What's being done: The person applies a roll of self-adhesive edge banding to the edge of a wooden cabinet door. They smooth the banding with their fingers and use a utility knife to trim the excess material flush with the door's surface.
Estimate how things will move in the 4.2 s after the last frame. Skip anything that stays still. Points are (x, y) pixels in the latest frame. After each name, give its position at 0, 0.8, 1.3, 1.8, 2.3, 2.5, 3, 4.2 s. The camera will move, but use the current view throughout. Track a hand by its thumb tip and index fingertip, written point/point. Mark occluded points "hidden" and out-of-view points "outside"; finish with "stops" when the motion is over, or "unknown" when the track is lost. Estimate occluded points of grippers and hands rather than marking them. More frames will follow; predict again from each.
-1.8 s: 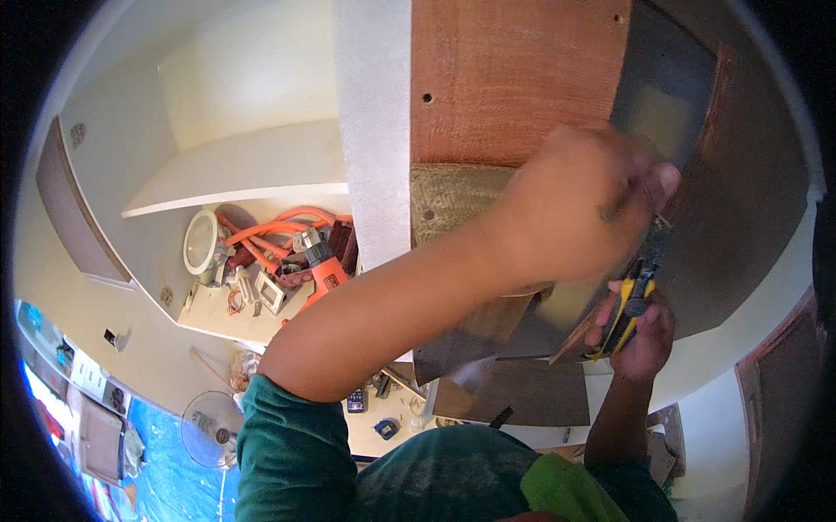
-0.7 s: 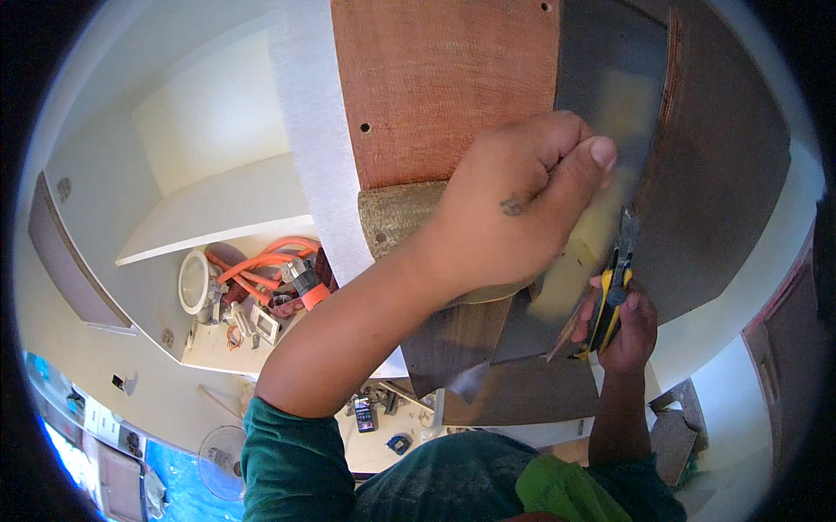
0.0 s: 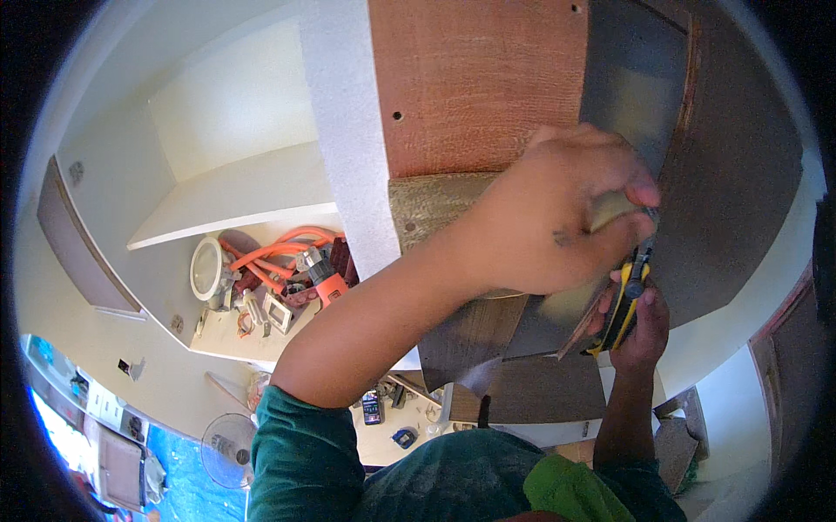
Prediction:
yellow and black utility knife: (631, 287) (581, 304) (580, 278) (590, 264) (617, 233) (621, 233) (634, 231) (556, 150)
curled wood-grain laminate sheet: (434, 209) (434, 209) (434, 209) (438, 221) (429, 228) (424, 231) (431, 224) (434, 226)
dark brown cabinet door: (725, 196) (719, 214) (700, 236) (700, 236) (709, 223) (714, 222) (730, 227) (727, 271)
left hand: (642, 233)/(633, 211) (633, 225)/(614, 204) (603, 192)/(571, 177) (552, 198)/(555, 157) (527, 232)/(540, 182) (522, 235)/(538, 187) (536, 234)/(551, 184) (518, 269)/(534, 221)
right hand: (656, 294)/(620, 272) (578, 287)/(584, 260) (559, 288)/(558, 274) (569, 276)/(558, 266) (604, 247)/(582, 236) (609, 240)/(584, 227) (634, 251)/(612, 224) (608, 155)/(575, 122)

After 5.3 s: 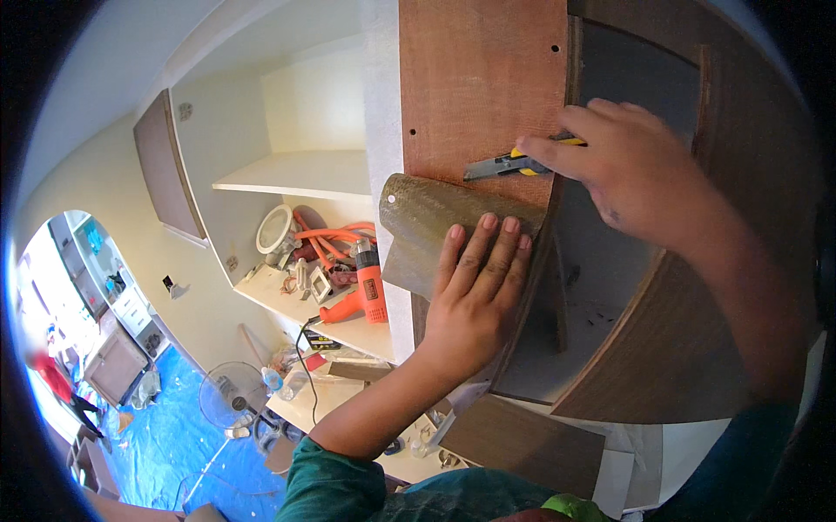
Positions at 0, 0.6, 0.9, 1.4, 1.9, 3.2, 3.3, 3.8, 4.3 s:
yellow and black utility knife: (525, 161) (525, 172) (601, 194) (532, 158) (517, 173) (609, 178) (611, 182) (566, 191) (587, 203)
left hand: (497, 286)/(522, 242) (501, 286)/(524, 240) (501, 287)/(523, 242) (500, 288)/(522, 241) (502, 290)/(521, 241) (510, 256)/(527, 208) (510, 259)/(524, 209) (502, 265)/(529, 221) (499, 269)/(529, 225)
right hand: (587, 162)/(538, 140) (580, 171)/(537, 153) (653, 197)/(615, 174) (595, 168)/(544, 138) (575, 166)/(533, 151) (655, 210)/(630, 162) (655, 213)/(631, 166) (624, 211)/(585, 175) (641, 214)/(601, 185)

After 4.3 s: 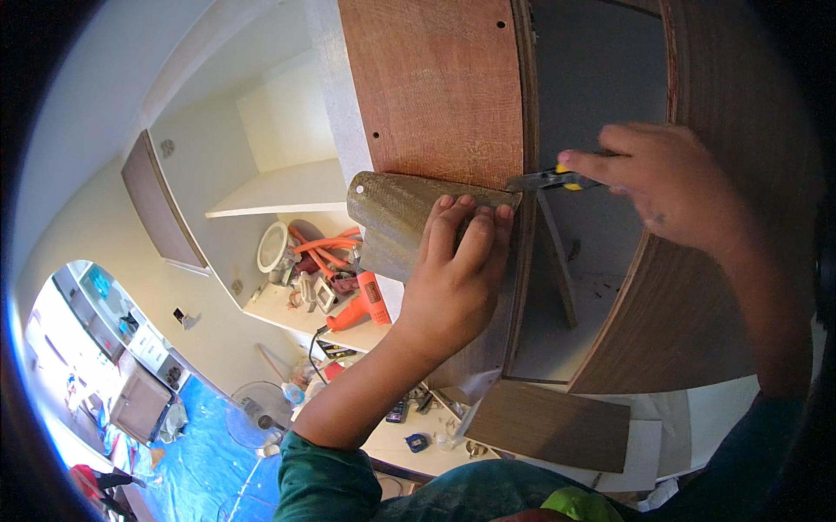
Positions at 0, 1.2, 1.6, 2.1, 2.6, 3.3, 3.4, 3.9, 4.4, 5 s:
yellow and black utility knife: (564, 177) (586, 178) (521, 166) (594, 202) (611, 145) (554, 173) (531, 174) (554, 189) (520, 153) (609, 184)
curled wood-grain laminate sheet: (402, 219) (399, 217) (399, 211) (392, 208) (391, 198) (394, 210) (394, 211) (397, 214) (402, 217) (392, 216)
left hand: (484, 256)/(507, 209) (475, 265)/(501, 217) (470, 267)/(496, 220) (467, 258)/(496, 216) (491, 224)/(502, 184) (466, 261)/(503, 209) (465, 265)/(502, 211) (469, 273)/(499, 219) (469, 275)/(501, 220) (482, 257)/(504, 206)
right hand: (622, 180)/(575, 157) (642, 169)/(597, 151) (589, 164)/(536, 145) (652, 206)/(600, 177) (664, 176)/(631, 126) (614, 189)/(566, 152) (597, 190)/(546, 154) (621, 206)/(562, 172) (586, 167)/(529, 135) (666, 197)/(625, 159)

